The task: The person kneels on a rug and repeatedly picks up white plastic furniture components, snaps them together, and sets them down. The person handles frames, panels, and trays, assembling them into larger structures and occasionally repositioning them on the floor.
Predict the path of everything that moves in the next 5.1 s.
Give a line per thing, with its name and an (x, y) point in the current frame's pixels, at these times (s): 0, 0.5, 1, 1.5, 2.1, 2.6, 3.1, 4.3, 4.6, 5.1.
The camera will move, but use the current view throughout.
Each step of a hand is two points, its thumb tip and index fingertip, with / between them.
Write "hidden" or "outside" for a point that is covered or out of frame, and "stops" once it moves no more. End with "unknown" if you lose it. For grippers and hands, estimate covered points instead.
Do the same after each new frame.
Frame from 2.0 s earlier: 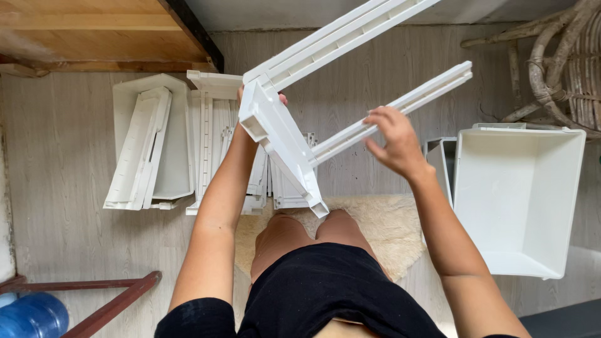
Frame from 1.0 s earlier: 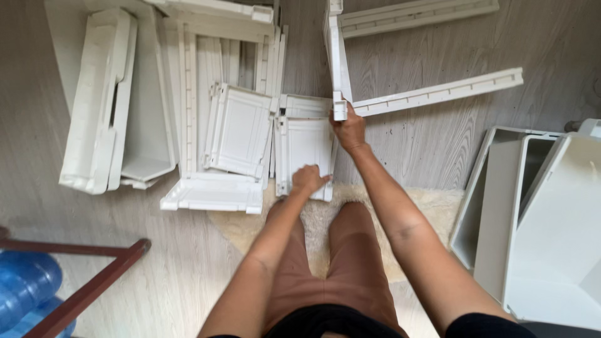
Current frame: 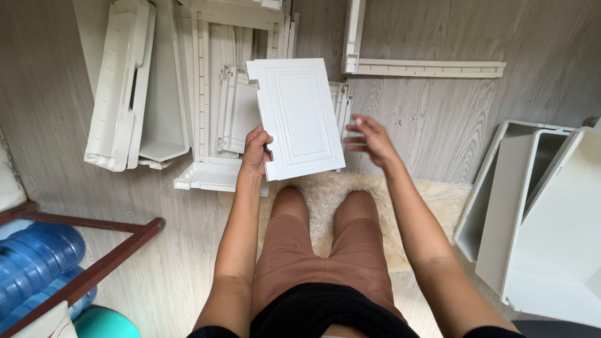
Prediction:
white plastic frame with end panel and two rails: (394, 66) (394, 66) (394, 66) (394, 66) (394, 66) (394, 66) (394, 66) (404, 26) (404, 12) (318, 110)
white plastic side panel: (297, 117) (296, 120) (265, 115) (237, 116) (255, 121) (320, 125) (335, 130) stops
white plastic side panel: (338, 108) (338, 108) (338, 108) (301, 77) (281, 114) hidden hidden hidden hidden hidden
white plastic side panel: (241, 113) (241, 113) (241, 113) (241, 113) (241, 113) (241, 113) (278, 94) (536, 152) (544, 156) (483, 168)
left hand: (270, 138)/(277, 125) (289, 121)/(294, 119) (278, 134)/(274, 137) (255, 134)/(251, 137) (282, 146)/(279, 143) (241, 130)/(220, 115) (243, 132)/(242, 129) (409, 72)/(425, 56) (387, 42)/(404, 28) (310, 168)/(329, 152)
right hand: (359, 121)/(352, 116) (329, 142)/(321, 141) (343, 133)/(346, 128) (319, 136)/(324, 126) (331, 130)/(353, 111) (341, 138)/(344, 126) (312, 135)/(322, 115) (545, 174)/(564, 172) (564, 179)/(589, 173) (514, 192)/(543, 160)

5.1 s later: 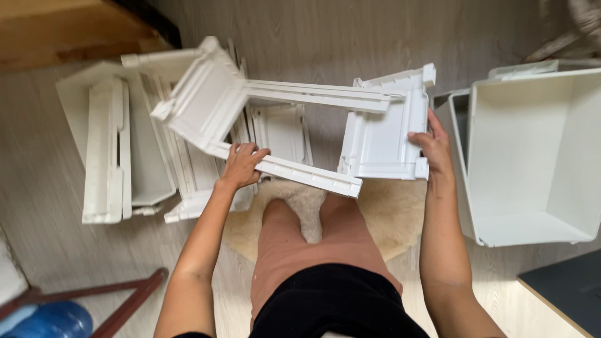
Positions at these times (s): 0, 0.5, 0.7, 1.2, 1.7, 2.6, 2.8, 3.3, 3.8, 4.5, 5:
white plastic frame with end panel and two rails: (244, 117) (259, 141) (253, 155) (325, 149) (375, 170) (328, 106) (322, 98) (324, 94) (319, 99) (319, 83) (339, 86)
white plastic side panel: (390, 127) (383, 122) (387, 129) (424, 102) (475, 94) (397, 59) (392, 57) (380, 48) (395, 40) (396, 27) (410, 28)
left hand: (257, 169)/(267, 150) (309, 186)/(311, 168) (322, 191)/(321, 149) (359, 190)/(367, 164) (412, 171)/(424, 159) (357, 138)/(361, 124) (351, 130)/(357, 118) (357, 106)/(356, 93) (355, 92)/(357, 81) (346, 100)/(335, 76) (324, 109)/(326, 93)
right hand: (411, 135)/(423, 105) (406, 132)/(412, 105) (414, 125)/(412, 104) (522, 101)/(489, 58) (421, 141)/(486, 135) (372, 116)/(355, 113) (370, 106)/(350, 102) (376, 95)/(353, 63) (379, 85)/(354, 47) (377, 74)/(344, 60) (382, 76)/(350, 62)

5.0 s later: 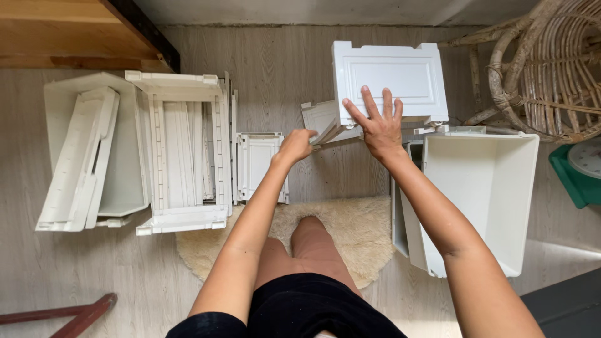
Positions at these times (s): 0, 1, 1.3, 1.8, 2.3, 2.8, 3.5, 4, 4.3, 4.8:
white plastic frame with end panel and two rails: (329, 124) (324, 116) (335, 137) (400, 141) (459, 140) (443, 201) (465, 194) (432, 159) (426, 120) (384, 54)
white plastic side panel: (390, 83) (387, 78) (387, 89) (377, 87) (354, 102) (299, 162) (298, 149) (290, 137) (291, 76) (307, 112)
left hand: (315, 142)/(318, 128) (350, 141)/(358, 132) (329, 152)/(337, 121) (419, 118)/(457, 100) (365, 113)/(400, 92) (318, 158)/(323, 112) (333, 146)/(349, 61) (330, 145)/(352, 95) (265, 137)/(235, 35) (237, 79)/(247, 73)
right hand: (367, 117)/(342, 103) (334, 97)/(330, 85) (437, 118)/(453, 100) (411, 128)/(441, 115) (403, 141)/(426, 105) (352, 154)/(369, 108) (344, 160)/(374, 114) (375, 145)/(385, 129) (362, 133)/(361, 131) (383, 138)/(377, 132)

